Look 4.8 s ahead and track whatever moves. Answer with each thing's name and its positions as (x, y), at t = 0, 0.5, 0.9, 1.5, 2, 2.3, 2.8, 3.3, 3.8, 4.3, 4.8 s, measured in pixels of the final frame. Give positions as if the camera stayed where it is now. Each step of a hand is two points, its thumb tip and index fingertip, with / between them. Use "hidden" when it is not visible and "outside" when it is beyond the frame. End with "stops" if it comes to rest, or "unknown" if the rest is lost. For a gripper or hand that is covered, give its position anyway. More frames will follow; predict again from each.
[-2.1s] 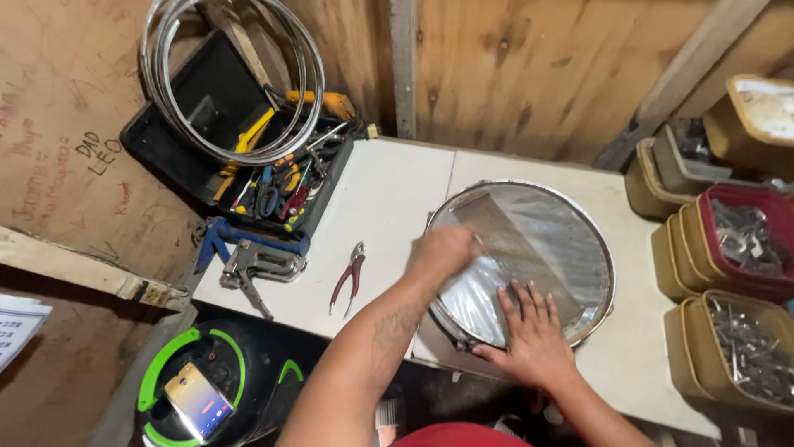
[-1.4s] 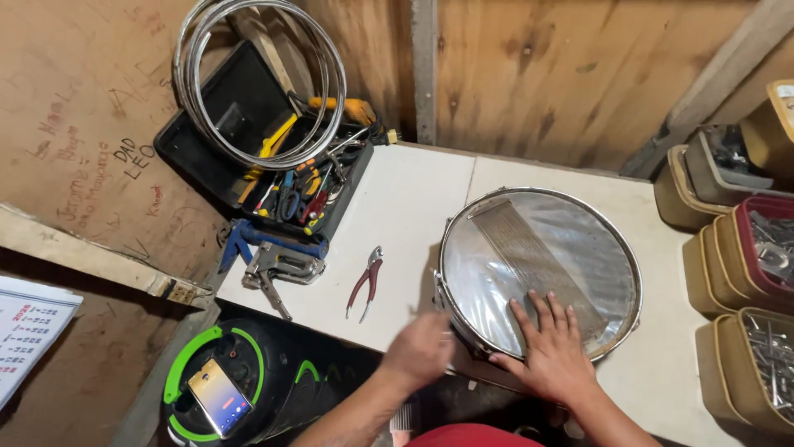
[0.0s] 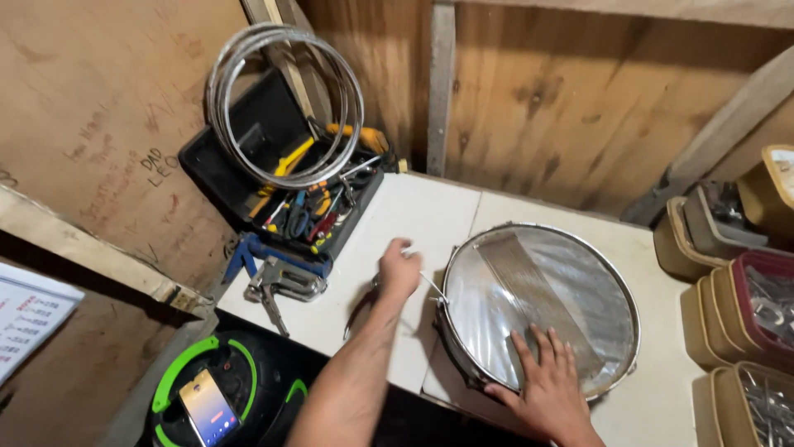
small silver wrench: (426, 278) (445, 303) (418, 304) (435, 298) (450, 293) (459, 290) (440, 283) (423, 277) (448, 304) (416, 310) (445, 306)
left hand: (415, 257)/(413, 246) (490, 332)/(485, 330) (408, 301)/(402, 307) (450, 247)/(451, 248) (444, 366)/(449, 349) (487, 288)/(490, 294) (446, 343)/(444, 348) (416, 259)/(415, 253) (493, 328)/(494, 327) (402, 311)/(399, 319) (484, 311)/(492, 312)
right hand: (489, 391)/(516, 333) (487, 392)/(512, 334) (486, 391)/(512, 333) (488, 389)/(513, 336) (485, 380)/(502, 339) (487, 382)/(506, 341) (486, 381)/(499, 348) stops

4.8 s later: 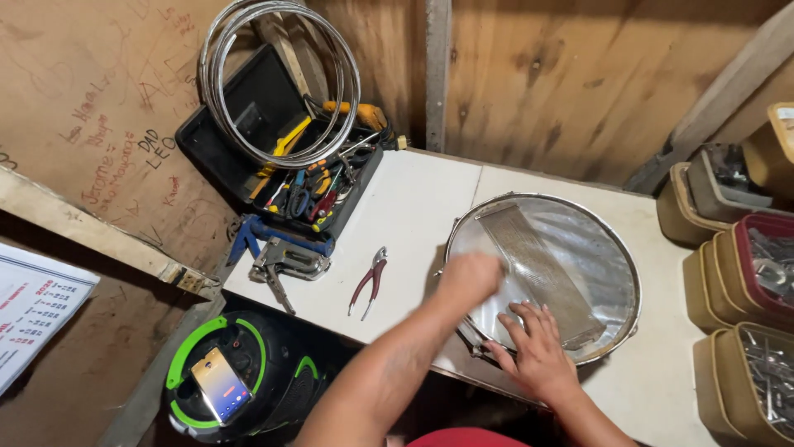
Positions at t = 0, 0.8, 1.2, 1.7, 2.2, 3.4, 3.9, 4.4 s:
small silver wrench: (449, 273) (424, 288) (426, 282) (415, 271) (391, 294) stops
left hand: (488, 278)/(496, 279) (418, 306)/(415, 301) (416, 300)/(414, 277) (410, 298)/(411, 279) (393, 316)/(389, 301) (436, 304)/(432, 300) (440, 300)/(440, 304) (419, 305)/(430, 317)
right hand: (490, 346)/(502, 317) (463, 297)/(464, 284) (443, 278)/(442, 262) (445, 280)/(438, 255) (442, 279)/(437, 280) (446, 295)/(424, 297) (439, 294)/(434, 288) (447, 282)/(443, 282)

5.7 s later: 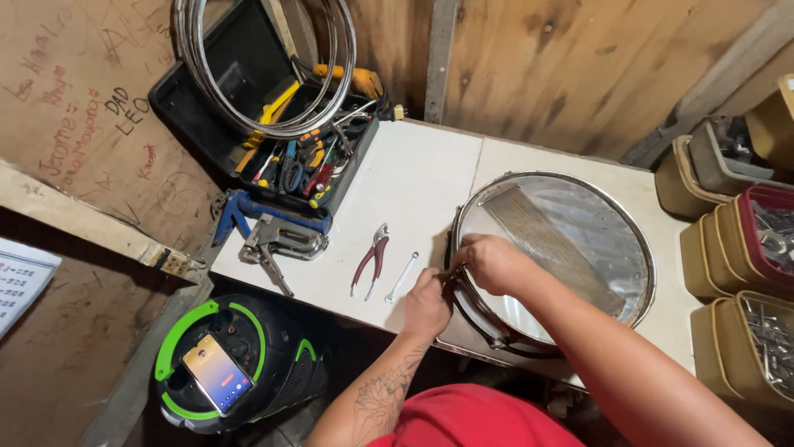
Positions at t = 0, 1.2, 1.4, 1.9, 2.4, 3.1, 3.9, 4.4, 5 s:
metal drum lug: (443, 278) (405, 332) hidden hidden hidden hidden hidden hidden hidden
left hand: (444, 287)/(447, 286) (409, 336)/(409, 324) (412, 322)/(411, 311) (401, 342)/(398, 329) (428, 294)/(405, 278) (419, 324)/(416, 310) (245, 417)/(227, 393) (250, 405)/(239, 383) (235, 420)/(216, 401)
right hand: (465, 266)/(454, 267) (480, 277)/(446, 250) (459, 271)/(459, 280) (477, 269)/(446, 264) (459, 278)/(456, 268) (464, 266)/(454, 251) (455, 278)/(461, 257) (472, 273)/(446, 255) (477, 275)/(446, 255)

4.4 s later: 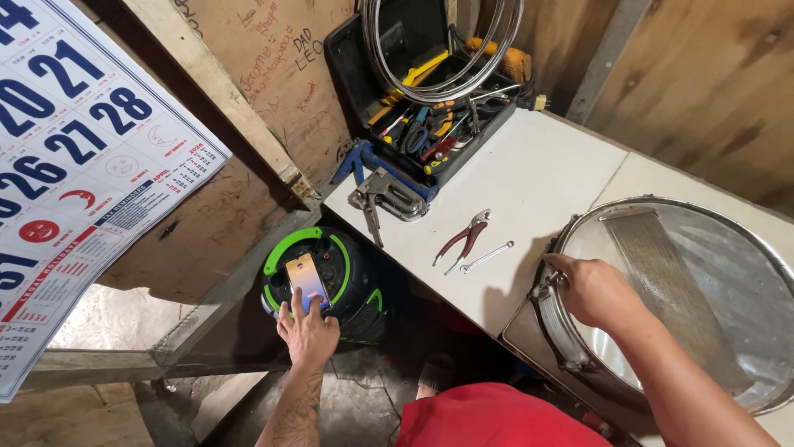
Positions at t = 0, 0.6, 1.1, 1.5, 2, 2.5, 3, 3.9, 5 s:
left hand: (327, 323)/(323, 302) (313, 329)/(303, 308) (318, 330)/(310, 308) (316, 327)/(305, 306) (435, 339)/(436, 323) (544, 300)/(544, 286) (542, 298)/(530, 299) (545, 292)/(542, 284) (549, 291)/(549, 277)
right hand: (570, 285)/(546, 258) (575, 289)/(546, 259) (574, 286)/(546, 259) (574, 280)/(541, 270) (578, 287)/(549, 258) (563, 286)/(537, 262) (566, 274)/(558, 255) (598, 256)/(591, 246) (580, 271)/(581, 267)

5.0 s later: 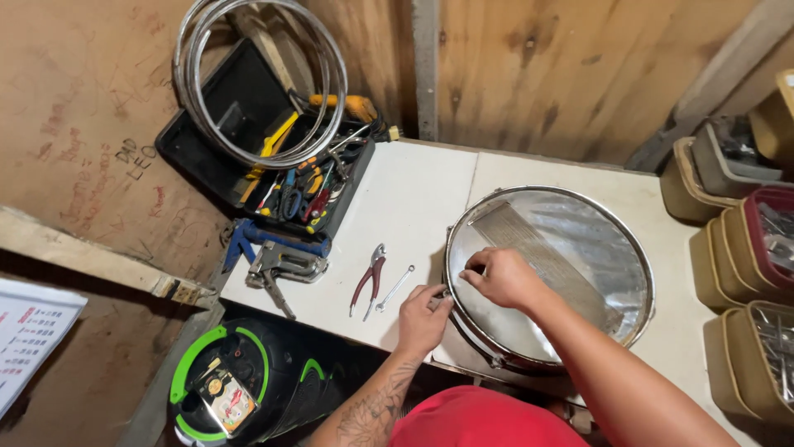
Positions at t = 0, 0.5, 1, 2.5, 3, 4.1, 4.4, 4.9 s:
chrome snare drum: (550, 279) (550, 279) (550, 279) (550, 279) (535, 267) (531, 259) stops
metal drum lug: (438, 299) (485, 287) (632, 360) hidden hidden hidden hidden hidden
left hand: (450, 301)/(446, 287) (498, 285)/(497, 281) (644, 346)/(639, 342) (466, 250)/(438, 246) (466, 304)/(458, 329) (459, 306)/(461, 299) (462, 313)/(466, 310) (475, 314)/(464, 301)
right hand: (464, 274)/(466, 270) (499, 310)/(502, 296) (646, 366)/(652, 336) (663, 404)/(651, 400) (628, 323)/(651, 315) (568, 331)/(571, 315) (568, 338)/(575, 324) (565, 337)/(577, 329)

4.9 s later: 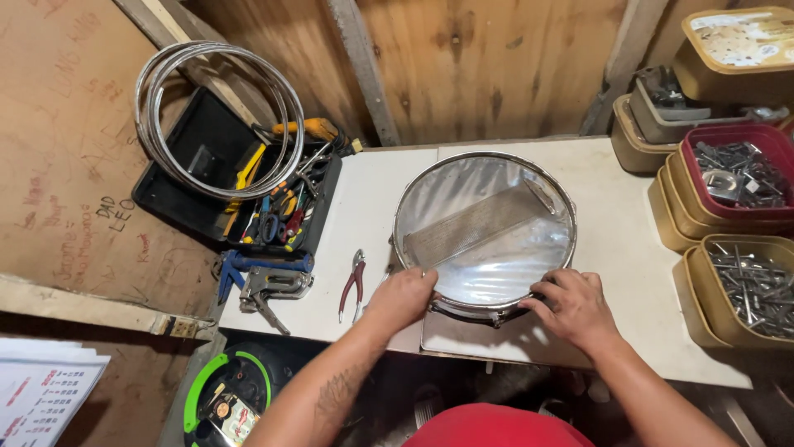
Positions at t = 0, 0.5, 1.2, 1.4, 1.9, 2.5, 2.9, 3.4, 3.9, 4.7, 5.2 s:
small silver wrench: (385, 276) (388, 272) (391, 284) (391, 287) (401, 291) (418, 285) (413, 289) (406, 293) (397, 247) (395, 261) hidden
left hand: (438, 296)/(427, 285) (379, 273)/(377, 285) (385, 304)/(383, 310) (383, 308)/(377, 313) (391, 309)/(386, 314) (432, 333)/(422, 320) (437, 210)/(431, 213) (404, 338)/(407, 340) (372, 225)/(372, 209) (359, 244)/(358, 233) (457, 256)/(458, 254)
right hand: (524, 301)/(535, 292) (506, 318)/(519, 310) (500, 312)/(515, 306) (495, 309)/(511, 305) stops

